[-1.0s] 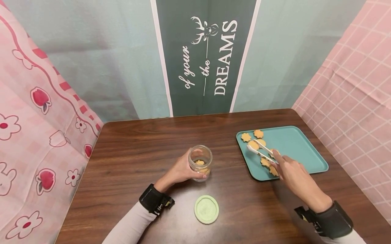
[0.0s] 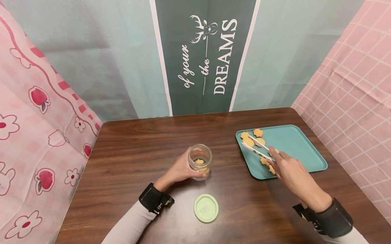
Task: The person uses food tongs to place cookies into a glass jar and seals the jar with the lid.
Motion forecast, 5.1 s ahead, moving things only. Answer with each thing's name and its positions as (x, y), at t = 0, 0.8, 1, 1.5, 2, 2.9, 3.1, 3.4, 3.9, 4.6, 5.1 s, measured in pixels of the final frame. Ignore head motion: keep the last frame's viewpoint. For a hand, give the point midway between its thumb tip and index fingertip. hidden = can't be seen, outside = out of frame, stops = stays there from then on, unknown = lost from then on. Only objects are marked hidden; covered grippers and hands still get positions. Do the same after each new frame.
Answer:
white food tongs: (261, 150) (255, 148) (254, 148) (251, 147) (248, 148) (237, 147) (233, 148) (229, 149) (221, 154) stops
round scalloped yellow cookie: (249, 142) (243, 140) (241, 140) (238, 140) (233, 140) (221, 141) (217, 142) (212, 144) (205, 149) (202, 150) hidden
right hand: (275, 156) (268, 153) (268, 153) (265, 152) (260, 152) (250, 152) (247, 153) (242, 153) (235, 158) stops

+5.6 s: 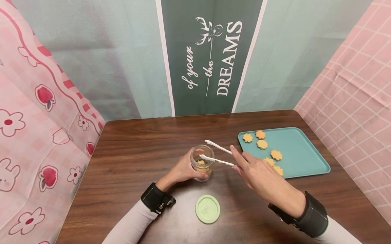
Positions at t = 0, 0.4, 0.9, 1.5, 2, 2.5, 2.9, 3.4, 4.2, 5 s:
white food tongs: (224, 155) (227, 152) (233, 150) (242, 146) (247, 145) (252, 144) (256, 142) (258, 142) stops
right hand: (236, 159) (241, 157) (246, 156) (255, 153) (260, 152) (265, 150) (268, 149) stops

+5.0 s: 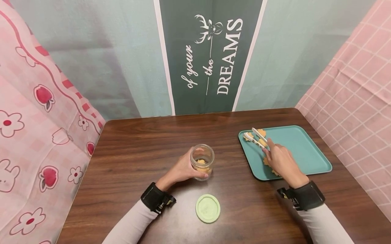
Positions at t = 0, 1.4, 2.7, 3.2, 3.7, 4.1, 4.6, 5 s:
white food tongs: (260, 140) (255, 141) (256, 138) (257, 134) (254, 133) (249, 135) (240, 141) (231, 150)
flower-shaped golden cookie: (248, 136) (245, 134) (246, 129) (246, 125) (242, 123) (236, 125) (227, 132) (216, 142)
right hand: (271, 147) (266, 152) (268, 146) (269, 140) (266, 141) (262, 143) (255, 150) (246, 157)

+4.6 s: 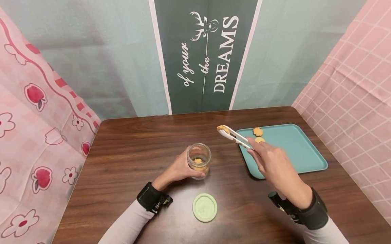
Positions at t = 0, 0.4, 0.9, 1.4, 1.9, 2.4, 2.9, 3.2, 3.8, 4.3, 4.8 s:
white food tongs: (237, 139) (227, 148) (218, 157) (217, 155) (222, 150) (236, 138) (246, 129) (253, 125) (261, 124) (265, 124) (267, 128)
flower-shaped golden cookie: (223, 129) (212, 140) (202, 150) hidden hidden hidden hidden hidden hidden hidden hidden
right hand: (252, 147) (243, 155) (233, 162) (231, 160) (236, 156) (248, 144) (260, 136) (267, 132) (274, 130) (279, 129) (279, 133)

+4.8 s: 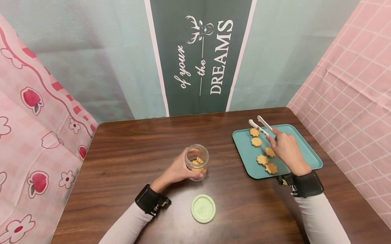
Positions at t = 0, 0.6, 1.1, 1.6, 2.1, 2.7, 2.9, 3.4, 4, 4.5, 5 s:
white food tongs: (263, 128) (265, 133) (265, 136) (261, 137) (258, 137) (259, 134) (259, 133) (258, 131) (254, 129) (251, 130) (246, 132)
flower-shaped orange-brown cookie: (254, 132) (254, 132) (254, 132) (254, 132) (252, 132) (253, 129) (253, 127) (253, 125) (248, 123) (244, 125) (239, 127)
right hand: (275, 133) (276, 140) (276, 144) (271, 145) (269, 141) (270, 140) (270, 139) (271, 137) (268, 135) (265, 137) (260, 138)

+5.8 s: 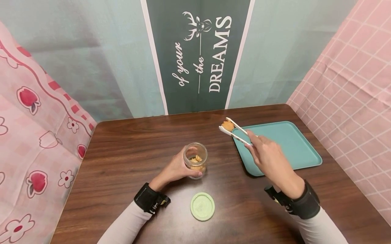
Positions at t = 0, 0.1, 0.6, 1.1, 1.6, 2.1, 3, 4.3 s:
white food tongs: (238, 133) (236, 134) (221, 148) (211, 155) (210, 157) (226, 141) (253, 128) (269, 131)
flower-shaped orange-brown cookie: (228, 126) (226, 128) (209, 142) (199, 150) hidden hidden hidden hidden
right hand: (251, 140) (250, 141) (235, 154) (227, 161) (224, 161) (240, 148) (268, 134) (281, 137)

